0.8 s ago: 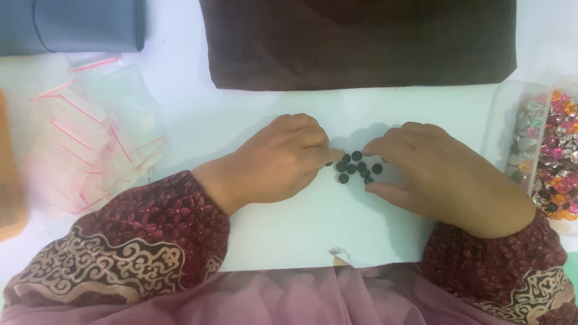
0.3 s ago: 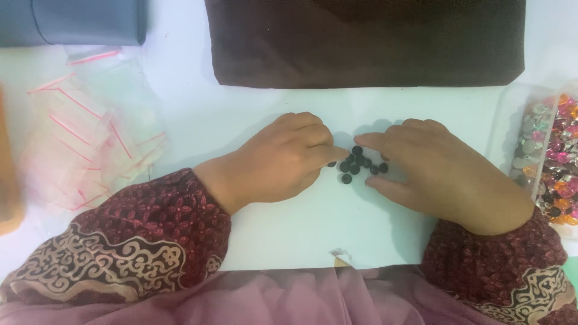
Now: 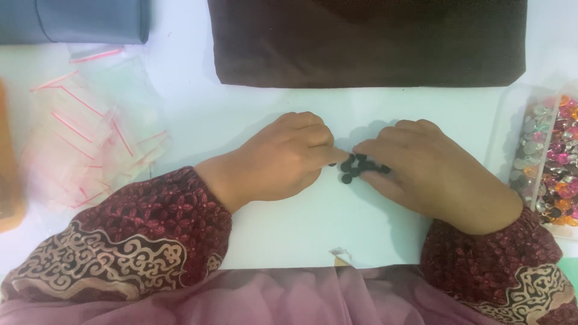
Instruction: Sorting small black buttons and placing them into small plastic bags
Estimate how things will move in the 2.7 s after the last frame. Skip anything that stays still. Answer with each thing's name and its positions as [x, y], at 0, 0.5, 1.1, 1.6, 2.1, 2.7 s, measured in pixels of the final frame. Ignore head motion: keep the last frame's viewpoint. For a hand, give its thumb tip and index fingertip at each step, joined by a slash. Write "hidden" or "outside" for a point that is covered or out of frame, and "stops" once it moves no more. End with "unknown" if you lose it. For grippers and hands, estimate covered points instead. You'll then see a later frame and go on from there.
small black button: [386, 169] [383, 163] [371, 165] [374, 162] [374, 162] hidden
left hand: [318, 151]/[344, 158] [328, 150]/[337, 157] [330, 156]/[339, 166] [319, 146]/[339, 158] [329, 145]/[365, 132] [208, 254]/[198, 235]
right hand: [362, 175]/[375, 177] [388, 168]/[365, 150] [374, 168]/[354, 159] [380, 166]/[361, 155] [416, 127]/[396, 108] [362, 146]/[347, 155]

